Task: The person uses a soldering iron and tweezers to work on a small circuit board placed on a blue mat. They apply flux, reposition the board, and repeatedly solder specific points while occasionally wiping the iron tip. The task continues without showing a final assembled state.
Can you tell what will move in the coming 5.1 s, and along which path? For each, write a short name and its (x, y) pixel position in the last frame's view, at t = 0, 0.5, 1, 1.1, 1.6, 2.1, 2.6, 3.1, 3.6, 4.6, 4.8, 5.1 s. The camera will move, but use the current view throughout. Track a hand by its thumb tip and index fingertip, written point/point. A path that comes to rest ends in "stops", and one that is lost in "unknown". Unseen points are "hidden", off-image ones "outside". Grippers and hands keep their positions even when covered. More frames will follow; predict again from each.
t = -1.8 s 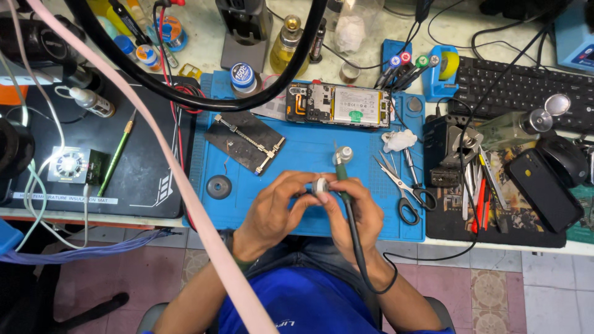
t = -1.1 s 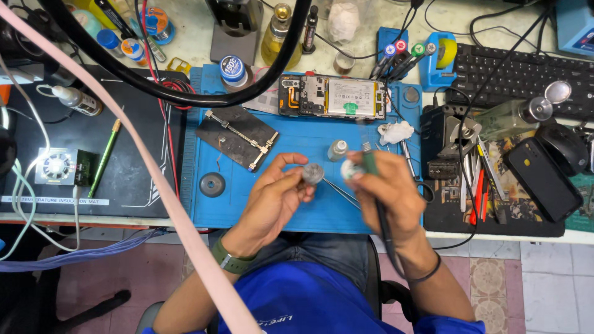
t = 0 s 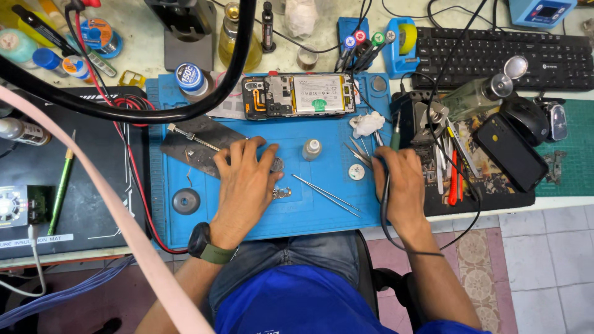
green-handled soldering iron: (394, 142) (378, 122) (374, 122) (377, 118) (382, 111) (391, 106) (399, 124) (375, 171) (329, 167) (335, 173) (343, 174) (352, 175)
thin piece of solder wire: hidden hidden hidden hidden hidden hidden hidden hidden (288, 169) (289, 171) (294, 171) (301, 170)
left hand: (278, 175)/(274, 147) (279, 178)/(272, 149) (280, 178)/(272, 151) (280, 180)/(271, 152) (280, 185)/(270, 156) (276, 194)/(266, 165) (323, 194)/(321, 171) (304, 213)/(305, 206) (278, 176)/(262, 141) (250, 183)/(249, 163) (256, 180)/(257, 160) (251, 182)/(256, 163)
right hand: (374, 161)/(377, 150) (368, 148)/(367, 138) (368, 153)/(364, 135) (373, 152)/(367, 134) (375, 141)/(374, 118) (377, 135)/(374, 118) (366, 131)/(381, 114) (342, 199)/(348, 193) (302, 178)/(305, 177) (307, 182)/(311, 183) (311, 182)/(316, 183) (318, 183)/(324, 182)

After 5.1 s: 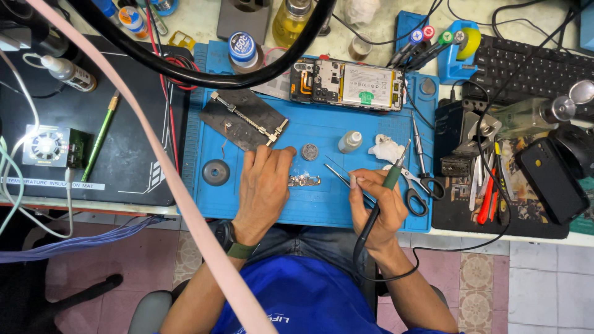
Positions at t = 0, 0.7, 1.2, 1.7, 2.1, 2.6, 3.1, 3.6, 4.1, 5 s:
green-handled soldering iron: (391, 179) (399, 184) (366, 175) (361, 192) (378, 193) (368, 194) (369, 195) (367, 193) (329, 182) (327, 184)
left hand: (283, 167)/(292, 149) (302, 147)/(308, 129) (297, 167)/(297, 153) (309, 174)/(311, 161) (305, 151)/(299, 148) stops
right hand: (353, 180)/(360, 181) (361, 183)/(371, 186) (335, 177)/(340, 176) (327, 193)/(333, 190) (346, 194)/(351, 192) (337, 196)/(341, 194) (338, 196)/(342, 194) (336, 195)/(340, 192) (307, 196)/(312, 182) (307, 197)/(311, 182)

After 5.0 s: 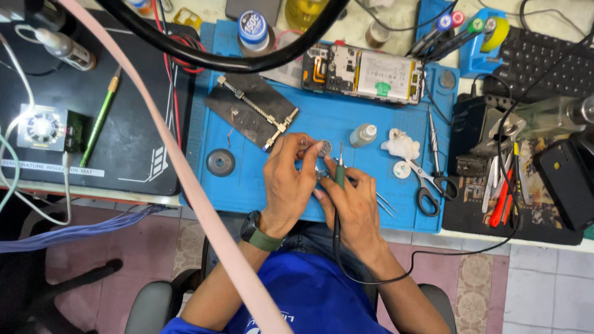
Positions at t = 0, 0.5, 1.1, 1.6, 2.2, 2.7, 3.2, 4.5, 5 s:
green-handled soldering iron: (339, 177) (339, 176) (337, 175) (363, 206) (339, 201) (334, 202) stops
left hand: (317, 141)/(311, 138) (319, 145)/(311, 143) (303, 150)/(292, 148) (299, 190)/(288, 195) stops
right hand: (316, 190)/(322, 175) (316, 190)/(320, 174) (315, 193)/(321, 178) (352, 223)/(378, 194) (327, 195)/(332, 184) (322, 194)/(326, 183) (324, 193)/(328, 182) (321, 197)/(325, 187) (320, 196)/(324, 185)

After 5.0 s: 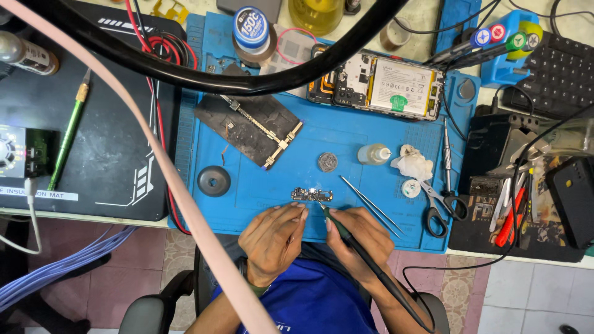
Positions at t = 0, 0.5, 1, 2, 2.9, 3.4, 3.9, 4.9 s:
left hand: (305, 210)/(296, 221) (306, 211)/(297, 221) (305, 212)/(294, 222) (296, 196)/(288, 192) stops

